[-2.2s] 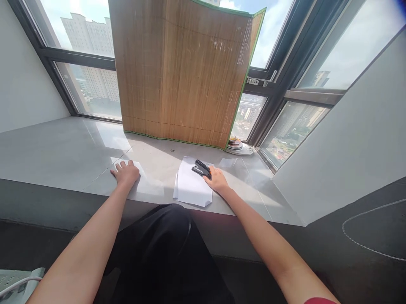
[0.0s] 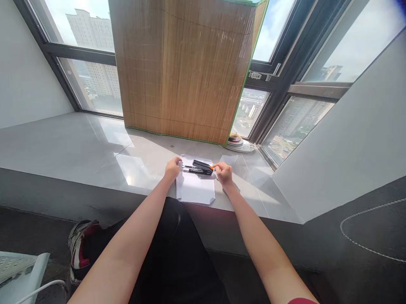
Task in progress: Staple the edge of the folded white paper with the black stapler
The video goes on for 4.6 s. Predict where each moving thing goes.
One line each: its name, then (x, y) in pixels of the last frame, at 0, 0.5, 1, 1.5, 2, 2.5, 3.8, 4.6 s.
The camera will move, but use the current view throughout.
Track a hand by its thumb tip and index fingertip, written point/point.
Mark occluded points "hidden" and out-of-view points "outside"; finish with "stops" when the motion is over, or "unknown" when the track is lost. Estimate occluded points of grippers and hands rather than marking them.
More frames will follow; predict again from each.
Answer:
left hand: (179, 168)/(182, 163) (177, 157)/(178, 156) (180, 157)/(184, 157) (177, 152)/(181, 152) (203, 166)/(203, 171) (205, 169)/(206, 174) (190, 154)/(186, 158) (170, 150)/(173, 146)
right hand: (217, 167)/(213, 169) (205, 170)/(202, 166) (201, 174)/(194, 173) (202, 170)/(202, 166) (200, 172)/(198, 169) (202, 172)/(199, 170) (234, 159)/(233, 157) (231, 165)/(228, 165)

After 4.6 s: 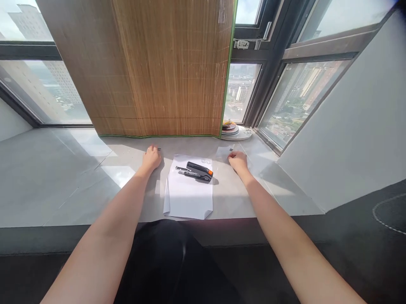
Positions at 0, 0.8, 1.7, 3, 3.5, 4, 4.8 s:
black stapler: (198, 172) (198, 172) (199, 169) (200, 170) (199, 170) (200, 169) (223, 155)
small strip of staples: (159, 149) (162, 157) (179, 163) hidden hidden hidden hidden
left hand: (158, 156)/(160, 149) (167, 155)/(167, 159) (181, 161)/(179, 161) (185, 171)/(186, 170) (178, 172)/(182, 170) (191, 177)/(187, 168) (192, 162)/(195, 159)
right hand: (231, 159)/(228, 159) (230, 159)/(227, 159) (201, 180)/(198, 170) (205, 176)/(202, 169) (205, 176)/(202, 169) (204, 176)/(201, 169) (223, 158)/(224, 153)

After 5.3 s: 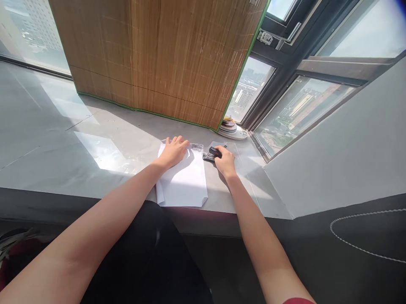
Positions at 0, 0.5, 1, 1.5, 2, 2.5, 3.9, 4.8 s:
black stapler: (213, 155) (213, 152) (211, 151) (210, 152) (210, 152) (211, 153) (218, 150) (187, 158)
left hand: (183, 149)/(189, 148) (185, 150)/(189, 146) (198, 161)/(203, 157) (198, 165)/(205, 161) (198, 165)/(206, 161) (198, 165)/(205, 161) (197, 164)/(203, 161) (161, 137)/(166, 136)
right hand: (214, 158)/(211, 151) (216, 156)/(211, 146) (210, 151)/(206, 141) (210, 152)/(204, 143) (210, 153)/(203, 145) (209, 153)/(202, 146) (221, 152)/(219, 143) (186, 163)/(188, 155)

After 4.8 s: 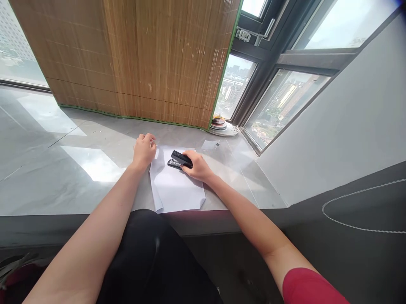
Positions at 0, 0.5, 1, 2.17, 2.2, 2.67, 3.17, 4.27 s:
black stapler: (180, 161) (183, 162) (179, 160) (225, 165) stops
folded white paper: (177, 181) (177, 181) (177, 179) (122, 174) stops
left hand: (152, 143)/(156, 141) (140, 138)/(144, 144) (143, 140)/(146, 146) (144, 141)/(148, 146) (144, 141)/(148, 146) (144, 141)/(148, 146) (227, 160)/(221, 173) (204, 177)/(197, 184)
right hand: (180, 166)/(180, 158) (224, 146)/(230, 153) (181, 166)/(176, 159) (239, 152)/(238, 158) (237, 152)/(237, 157) (215, 151)/(213, 144) (189, 143)/(187, 145) unknown

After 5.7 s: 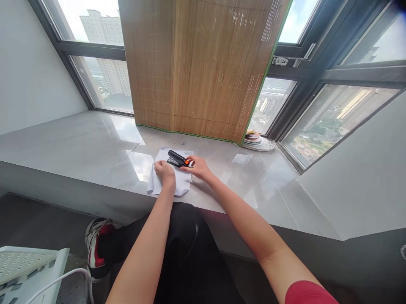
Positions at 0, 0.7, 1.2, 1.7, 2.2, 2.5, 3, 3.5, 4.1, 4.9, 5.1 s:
black stapler: (180, 160) (180, 162) (190, 162) (220, 169) (220, 167) (220, 168) (219, 167) (213, 161) (223, 159) (223, 171) (223, 171)
folded white paper: (171, 173) (171, 173) (184, 174) (215, 180) (219, 181) stops
small strip of staples: hidden hidden hidden hidden hidden hidden hidden hidden (197, 162) (200, 159) (210, 153)
left hand: (162, 161)/(163, 162) (159, 164)/(160, 161) (158, 162)/(159, 160) (178, 157)/(180, 156) (199, 159)/(201, 159) (199, 160)/(202, 160) (197, 157)/(199, 158) (192, 155)/(199, 154) (193, 156)/(197, 154) (192, 144)/(210, 149) (192, 143)/(207, 149)
right hand: (182, 169)/(186, 162) (187, 168)/(189, 164) (199, 169)/(199, 164) (229, 175)/(232, 171) (227, 174)/(231, 170) (228, 173)/(232, 172) (224, 168)/(224, 164) (219, 165)/(214, 162) (223, 162)/(222, 158) (205, 161)/(198, 160) (213, 156)/(211, 153)

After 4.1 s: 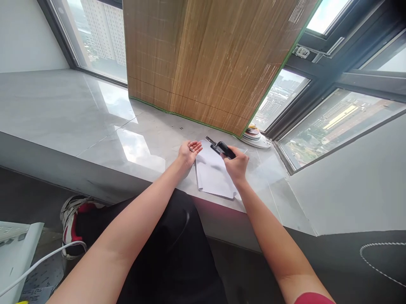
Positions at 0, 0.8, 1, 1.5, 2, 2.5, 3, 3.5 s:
black stapler: (222, 149) (220, 161) stops
small strip of staples: (194, 149) (199, 146) (210, 141) (240, 148) stops
small strip of staples: (181, 128) (181, 128) (181, 128) (181, 128) (181, 128) (181, 125) (190, 133) (202, 144)
left hand: (191, 142)/(195, 140) (192, 128)/(210, 137) (193, 127)/(208, 136) (188, 130)/(197, 136) (186, 136)/(187, 138) (176, 134)/(183, 126) (184, 139)/(189, 140) (201, 146)/(204, 146)
right hand: (222, 153)/(222, 148) (203, 148)/(196, 147) (213, 145)/(211, 141) (241, 149)/(242, 148) (246, 155)/(246, 156) (242, 156)/(240, 157) (238, 156)/(236, 158) (220, 161)/(217, 155)

